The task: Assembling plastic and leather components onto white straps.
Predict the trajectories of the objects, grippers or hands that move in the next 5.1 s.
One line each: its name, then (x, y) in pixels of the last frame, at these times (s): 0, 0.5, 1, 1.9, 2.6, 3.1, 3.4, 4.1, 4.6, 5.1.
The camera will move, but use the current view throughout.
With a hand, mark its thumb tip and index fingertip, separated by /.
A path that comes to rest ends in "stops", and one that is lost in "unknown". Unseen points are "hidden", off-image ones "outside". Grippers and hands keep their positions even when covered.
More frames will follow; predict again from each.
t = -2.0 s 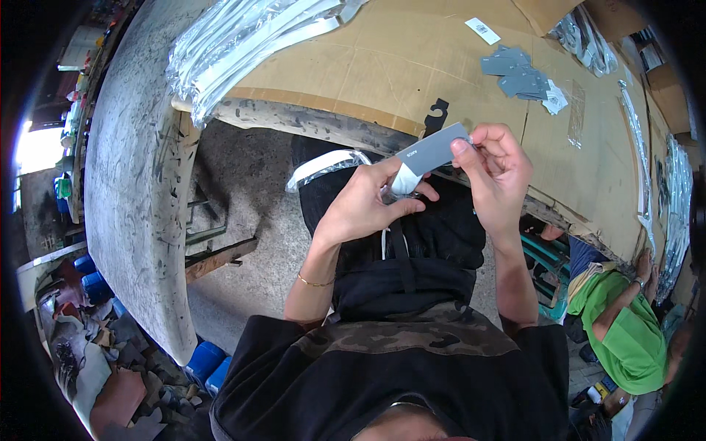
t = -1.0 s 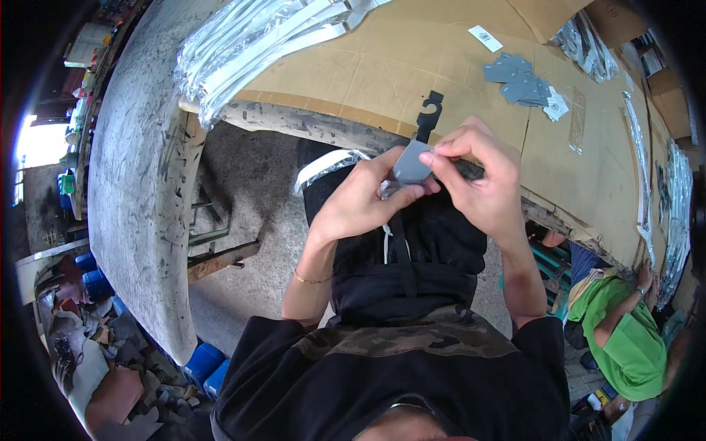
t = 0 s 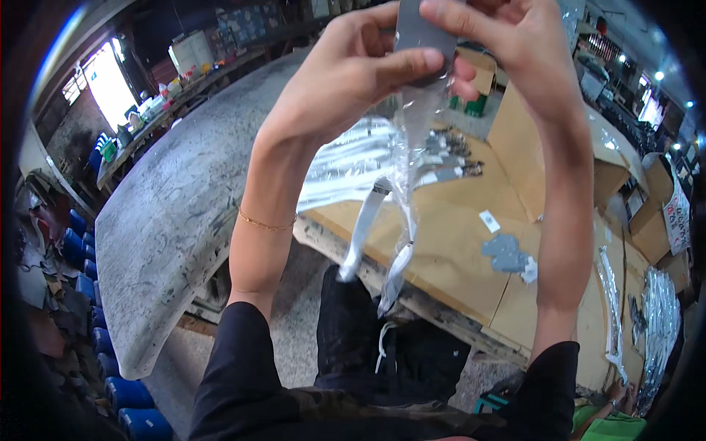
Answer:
white strap with black hook in clear sleeve: (410, 165) (432, 141) (460, 180) (463, 209) (452, 228) (438, 251) (441, 227) (468, 214) (485, 217) (483, 228)
gray card tag: (425, 39) outside outside outside (473, 46) (486, 66) (474, 56) (460, 42) (503, 46) (511, 81)
left hand: (448, 60)/(457, 40) (476, 90)/(482, 59) (502, 56)/(506, 39) (506, 61)/(498, 49) (495, 48)/(496, 50) (494, 13)/(501, 38) (484, 20)/(478, 30) outside/(464, 18) outside/(467, 16) (511, 20)/(514, 44)

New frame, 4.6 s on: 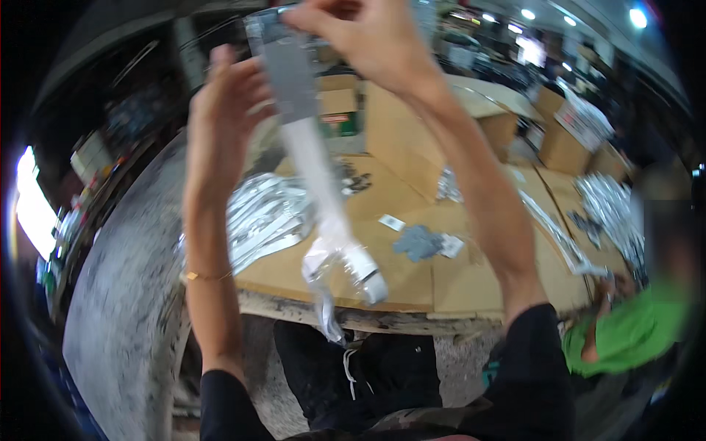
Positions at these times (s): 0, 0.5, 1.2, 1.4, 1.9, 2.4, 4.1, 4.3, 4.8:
white strap with black hook in clear sleeve: (331, 226) (340, 235) (325, 261) (319, 263) (265, 208) (233, 229) (269, 263) (290, 272) (298, 262)
gray card tag: (291, 83) (313, 106) (299, 142) (296, 148) (217, 57) (183, 90) (235, 143) (271, 146) (267, 147)
left hand: (218, 55)/(270, 66) (289, 57)/(308, 72) (289, 91)/(316, 100) (286, 91)/(316, 97) outside (162, 38)/(199, 34) (201, 83)/(261, 96) (191, 78)/(239, 79) (229, 104)/(296, 111)
right hand: (285, 27)/(293, 20) (310, 29)/(313, 35) (292, 65)/(291, 60) (287, 63)/(289, 60) outside outside/(172, 11) (220, 38)/(224, 35) (264, 44)/(261, 34) (241, 30)/(234, 31)

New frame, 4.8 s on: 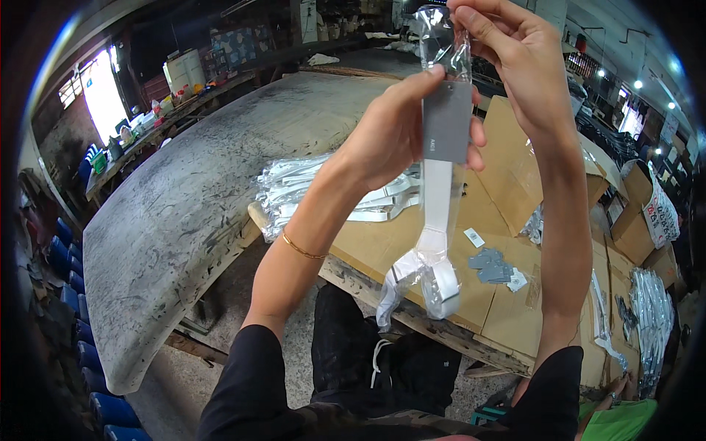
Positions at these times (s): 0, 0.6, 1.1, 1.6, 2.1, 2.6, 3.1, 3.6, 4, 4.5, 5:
white strap with black hook in clear sleeve: (434, 237) (240, 178) (287, 242) (338, 253) (346, 245) (363, 251) (368, 254) (374, 253) (374, 250) (376, 257) (366, 261)
gray card tag: (447, 121) (181, 52) (310, 177) (350, 190) (359, 193) (372, 190) (379, 203) (390, 197) (380, 204) (389, 210) (378, 209)
left hand: (433, 65)/(480, 102) outside (318, 142)/(339, 143) (353, 162)/(370, 146) (359, 166)/(379, 153) (380, 192)/(395, 194) (377, 177)/(402, 179) (386, 173)/(406, 181) (371, 180)/(402, 201) (388, 193)/(406, 190) (386, 202)/(393, 193)
right hand: (460, 8)/(448, 4) (335, 276)/(319, 244) (337, 96)/(339, 88) (367, 103)/(367, 89) (385, 109)/(391, 86) (395, 95)/(400, 76) (391, 121)/(400, 105) (416, 101)/(413, 103) (396, 124)/(401, 115) (419, 120)/(413, 112) (397, 140)/(396, 137)

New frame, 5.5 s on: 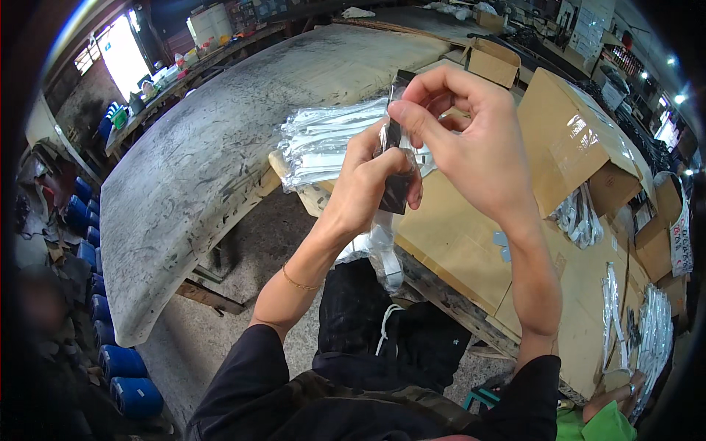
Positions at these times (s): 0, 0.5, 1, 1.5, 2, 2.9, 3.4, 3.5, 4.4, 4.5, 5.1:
white strap with black hook in clear sleeve: (381, 234) (384, 235) (383, 235) (396, 230) (394, 226) (380, 226) (385, 239) (384, 238) (393, 242) (389, 241) (390, 236)
gray card tag: (395, 190) (404, 181) (415, 149) (430, 152) (420, 163) (403, 167) (402, 182) (401, 180) (409, 191) (404, 191) (404, 186)
left hand: (405, 158)/(418, 148) (423, 184)/(421, 163) (415, 179)/(427, 166) (443, 158)/(450, 146) (422, 129)/(442, 130) (412, 133)/(418, 131) (422, 175)/(429, 163) (414, 163)/(426, 171) (420, 161)/(427, 194) (418, 159)/(424, 192) (418, 154)/(423, 185)
right hand: (399, 111)/(408, 109) (426, 87)/(439, 79) (458, 20)/(449, 25) (439, 26)/(442, 30) (433, 37)/(441, 41) (425, 53)/(429, 30) (428, 62)/(435, 45) (423, 65)/(428, 45) (419, 109)/(431, 106) (414, 110)/(427, 109) (415, 106)/(415, 98)

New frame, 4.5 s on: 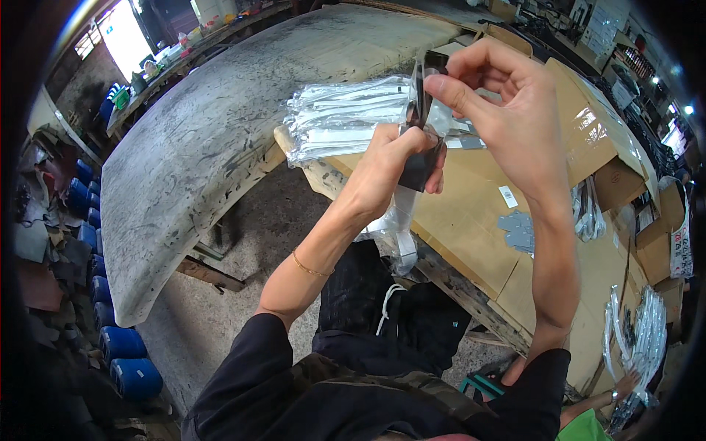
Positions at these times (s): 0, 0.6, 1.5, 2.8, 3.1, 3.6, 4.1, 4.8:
white strap with black hook in clear sleeve: (400, 215) (402, 212) (393, 214) (404, 224) (403, 220) (410, 203) (446, 114) (405, 115)
gray card tag: (417, 165) (417, 161) (410, 167) (419, 185) (420, 170) (422, 140) (477, 31) (453, 117)
left hand: (433, 133)/(437, 168) (432, 129)/(435, 161) (423, 142)/(436, 135) (445, 155)/(453, 152) (439, 171)/(444, 168) (398, 245)/(426, 218) (335, 295)/(394, 305) (321, 105)/(323, 85)
right hand: (432, 83)/(445, 83) (433, 79)/(433, 72) (432, 70)/(439, 71) (464, 55)/(475, 63) (461, 43)/(455, 45) (432, 20)/(429, 27) outside (489, 124)/(501, 127)

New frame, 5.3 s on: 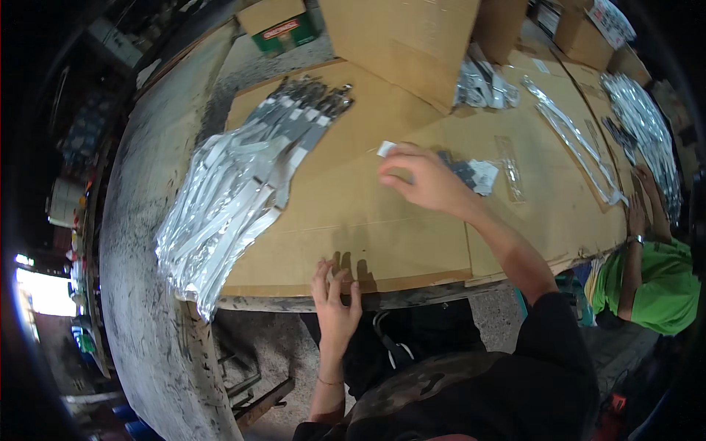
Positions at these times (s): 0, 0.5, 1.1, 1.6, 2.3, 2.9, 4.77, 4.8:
white strap with black hook in clear sleeve: hidden hidden hidden (487, 75) hidden outside (415, 355) (413, 350)
left hand: (354, 284)/(347, 272) (373, 152)/(373, 144) (358, 170)/(353, 157) (367, 172)/(364, 161) (353, 159)/(345, 152) outside (427, 355)/(435, 334) (424, 350)/(432, 330)
right hand: (387, 181)/(386, 171) (542, 190)/(541, 187) (509, 97)/(509, 95) (494, 76)/(497, 74) unknown

